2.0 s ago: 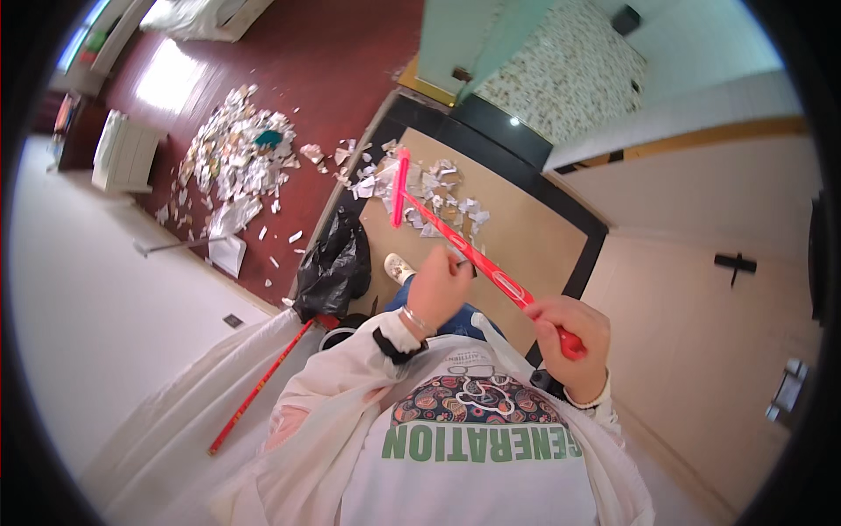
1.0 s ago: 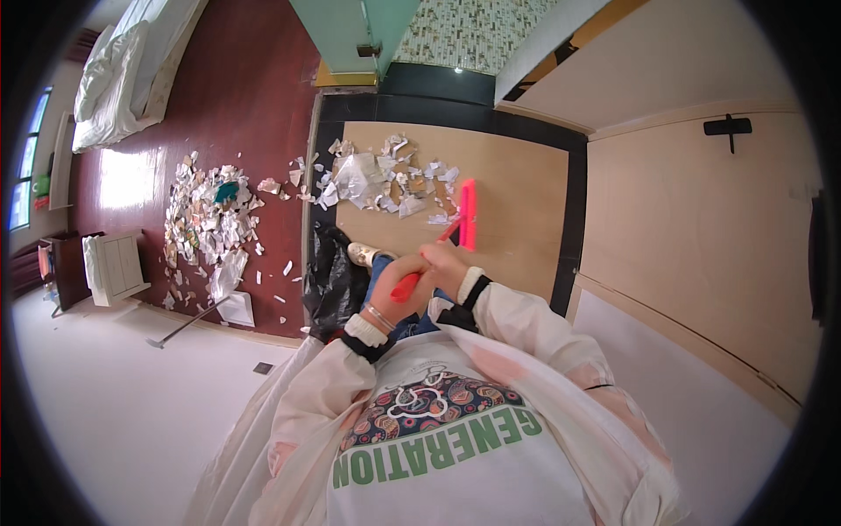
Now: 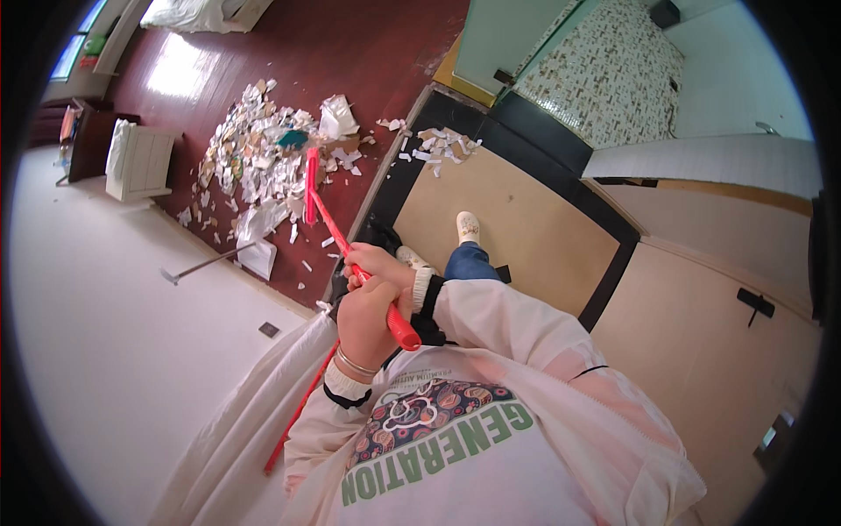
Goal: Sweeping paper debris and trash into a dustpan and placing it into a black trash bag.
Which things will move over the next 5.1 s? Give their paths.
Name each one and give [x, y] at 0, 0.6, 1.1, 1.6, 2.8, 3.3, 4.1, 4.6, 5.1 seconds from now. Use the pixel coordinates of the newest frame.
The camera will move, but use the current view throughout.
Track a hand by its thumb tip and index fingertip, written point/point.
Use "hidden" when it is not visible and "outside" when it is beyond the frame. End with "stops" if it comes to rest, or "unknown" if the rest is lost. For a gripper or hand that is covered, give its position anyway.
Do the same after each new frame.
red broom with pink bristles: [331, 227] [520, 162] [402, 140] [265, 139] [191, 191] [216, 248] [198, 301] [214, 292] [176, 242]
pile of paper scraps: [263, 158] [270, 142] [270, 142] [232, 142] [243, 170] [254, 177] [254, 177] [254, 177] [218, 185]
left hand: [407, 295]/[393, 303] [549, 223]/[541, 221] [428, 174]/[417, 183] [331, 169]/[308, 177] [199, 102]/[196, 127] [205, 182]/[188, 194] [170, 252]/[173, 262] [188, 243]/[197, 256] [149, 199]/[155, 211]
right hand: [345, 259]/[347, 257] [508, 195]/[509, 195] [394, 176]/[393, 181] [301, 172]/[303, 170] [224, 161]/[226, 162] [237, 230]/[236, 220] [210, 271]/[218, 277] [232, 270]/[239, 272] [202, 215]/[199, 230]

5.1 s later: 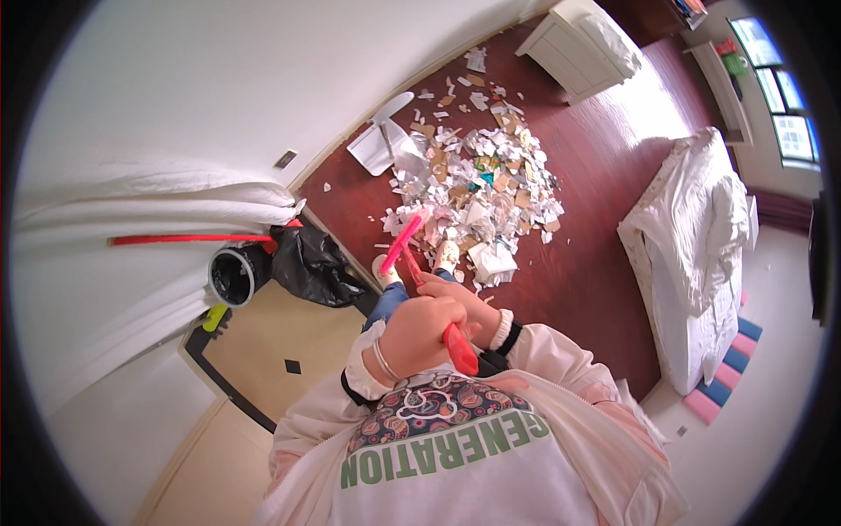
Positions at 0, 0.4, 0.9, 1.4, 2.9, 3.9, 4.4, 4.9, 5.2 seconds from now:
red broom with pink bristles: [411, 263] [474, 266] [498, 319] [493, 242] [490, 210] [490, 239] [488, 251] [507, 238] [522, 221]
white long-handled dustpan: [376, 147] [376, 147] [376, 147] [376, 147] [375, 154] [409, 279] [408, 273] [415, 263] [415, 263]
pile of paper scraps: [476, 187] [479, 189] [506, 206] [499, 203] [467, 170] stops
left hand: [476, 333]/[455, 330] [489, 406]/[475, 388] [508, 384]/[505, 372] [536, 351]/[536, 333] [377, 207]/[369, 207] [416, 365]/[416, 361] [414, 337]/[416, 334] [424, 313]/[424, 311] [409, 322]/[409, 318]
right hand: [422, 308]/[410, 292] [470, 319]/[476, 300] [497, 331]/[497, 336] [508, 274]/[509, 279] [516, 217]/[511, 206] [538, 307]/[527, 287] [536, 326]/[526, 303] [560, 300]/[550, 275] [579, 269]/[568, 245]

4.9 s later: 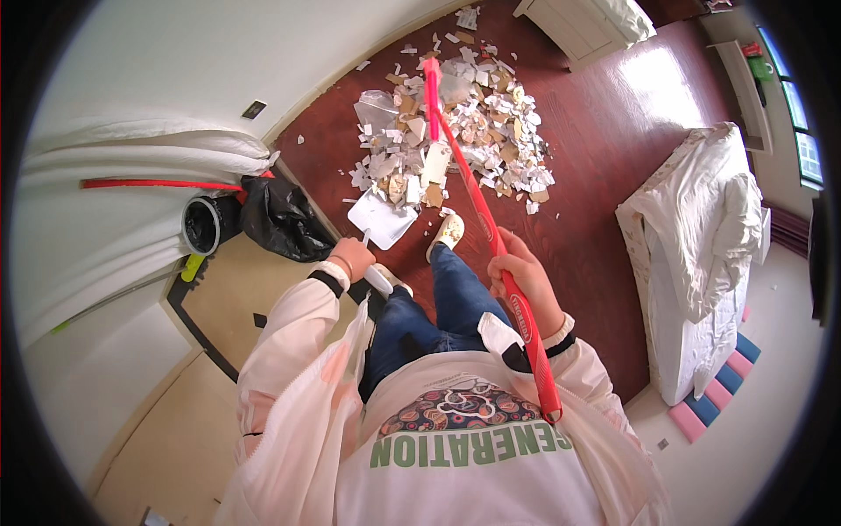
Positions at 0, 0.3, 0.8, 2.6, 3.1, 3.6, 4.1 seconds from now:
red broom with pink bristles: [478, 200] [498, 183] [498, 168] [368, 84] [332, 68] stops
white long-handled dustpan: [381, 220] [385, 218] [415, 185] [433, 173] [426, 178] stops
left hand: [359, 266]/[362, 265] [346, 275]/[348, 272] [400, 209]/[400, 209] [421, 206]/[410, 175] [285, 254]/[283, 257] [314, 239]/[315, 239] [325, 236]/[324, 236]
right hand: [496, 262]/[492, 232] [527, 226]/[521, 199] [522, 211]/[524, 186] [285, 44]/[283, 48] [243, 22]/[242, 32] [297, 200]/[295, 191] [266, 192]/[263, 190]

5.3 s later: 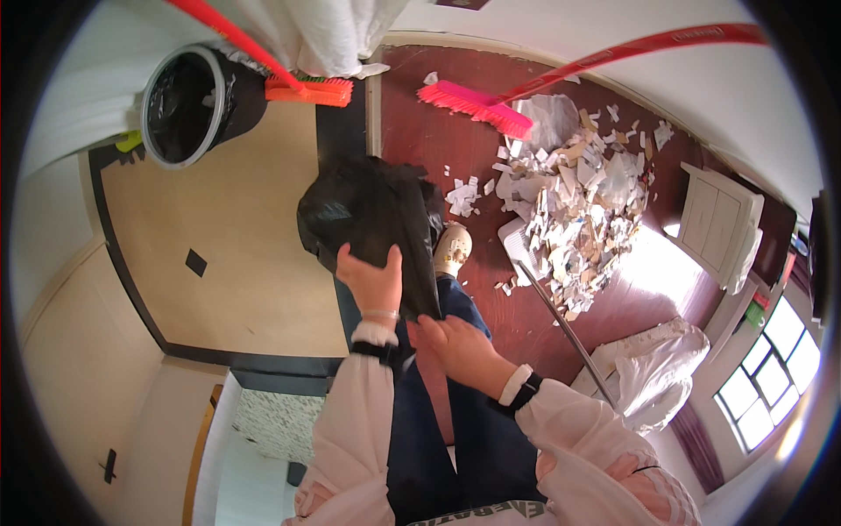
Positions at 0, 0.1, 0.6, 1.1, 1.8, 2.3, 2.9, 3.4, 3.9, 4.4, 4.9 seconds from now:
white long-handled dustpan: [520, 250] [520, 250] [520, 250] [520, 250] [520, 250] [520, 250] [540, 260] [577, 278] [556, 277] [534, 230] [451, 238]
black trash bag: [371, 221] [387, 223] [421, 256] [429, 246] [411, 168] [427, 193] [421, 192] [438, 194] [405, 174] [395, 187] [376, 220]
pile of paper scraps: [576, 197] [576, 197] [576, 197] [576, 197] [576, 197] [576, 197] [576, 197] [589, 211] stops
left hand: [390, 247]/[346, 245] [418, 244]/[370, 232] [366, 233]/[374, 223] [370, 229]/[377, 218] [339, 207]/[344, 205] [382, 245]/[384, 246] [387, 248]/[383, 246] [404, 245]/[397, 236] [408, 233]/[401, 225] [393, 235]/[384, 230] [401, 243]/[395, 233]
right hand: [432, 345]/[427, 320] [438, 368]/[430, 342] [472, 312]/[476, 293] [492, 202]/[514, 177] [401, 293]/[408, 261] [586, 353]/[584, 346] [573, 388]/[568, 379] [605, 450]/[602, 444] [628, 485]/[625, 482] [616, 474]/[617, 469] [543, 449]/[538, 443]

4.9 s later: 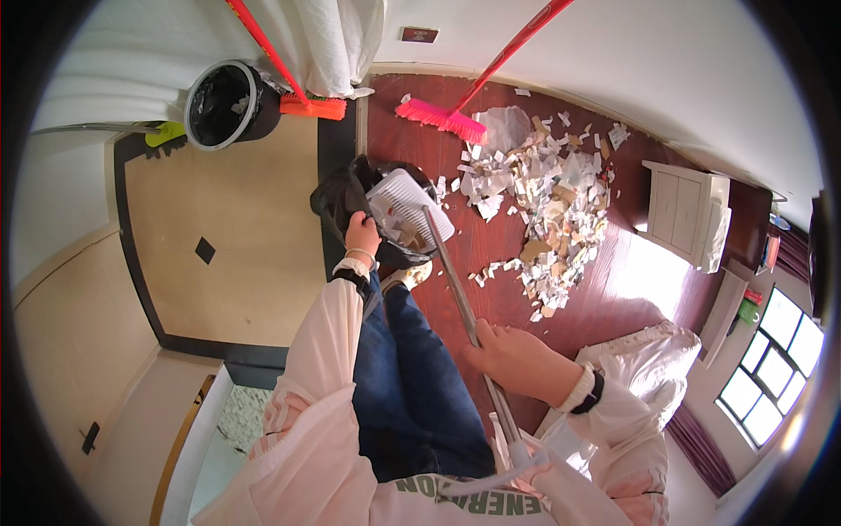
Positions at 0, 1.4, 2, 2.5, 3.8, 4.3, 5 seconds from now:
white long-handled dustpan: [409, 210] [447, 194] [396, 158] [396, 136] [401, 116] [425, 179] [437, 256]
black trash bag: [352, 204] [375, 177] [349, 157] [351, 163] [375, 131] stops
left hand: [370, 218]/[367, 213] [386, 156]/[392, 149] [379, 178]/[389, 161] [334, 202]/[333, 203] [372, 225]/[366, 202] [391, 228]/[384, 211] [513, 435]/[524, 389]
right hand: [491, 363]/[481, 352] [499, 344]/[498, 331] [470, 232]/[464, 234] [482, 218]/[475, 216] [494, 235]/[486, 238] [502, 295]/[498, 301] [450, 342]/[457, 347]

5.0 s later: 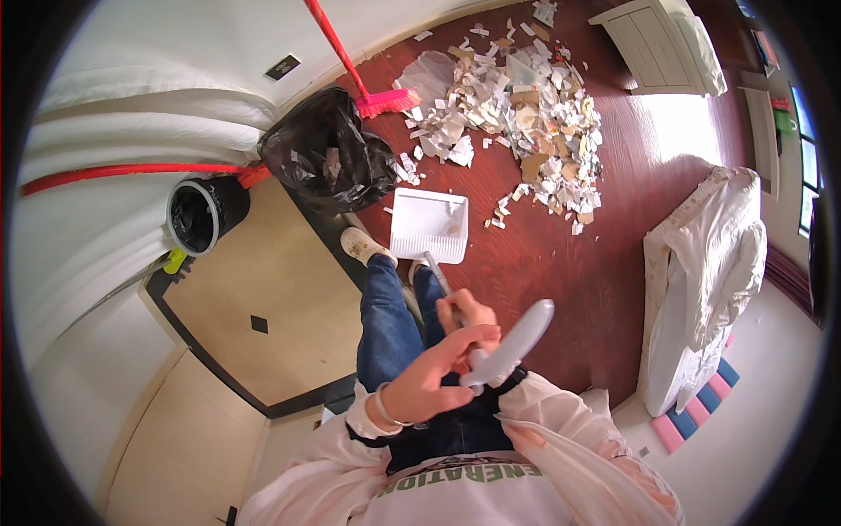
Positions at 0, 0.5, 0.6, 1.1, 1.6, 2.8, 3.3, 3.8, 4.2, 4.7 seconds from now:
red broom with pink bristles: [336, 46] [336, 46] [336, 46] [344, 20] [508, 82] [584, 161] [587, 180] [583, 191] [592, 179] [593, 167]
white long-handled dustpan: [428, 226] [392, 211] [385, 203] [347, 171] [408, 158] [549, 159] [554, 163] [545, 170] [546, 169] [548, 163]
pile of paper scraps: [519, 118] [519, 118] [519, 118] [519, 118] [519, 118] [524, 125] [537, 133] [531, 135] stops
left hand: [480, 392]/[493, 334] [434, 390]/[423, 384] [430, 400]/[421, 394] [418, 395]/[410, 385] [492, 375]/[477, 367] [576, 272]/[558, 270] [577, 261]/[563, 254] [571, 268]/[554, 263] [567, 271]/[552, 269] [557, 323]/[547, 322]
right hand: [441, 305]/[453, 307] [459, 218]/[462, 185] [423, 159]/[416, 128] [333, 2]/outside [574, 101]/[556, 82] [613, 216]/[610, 199] [627, 269]/[626, 248] [619, 266]/[619, 246] [624, 274]/[626, 253] [629, 273]/[631, 254]

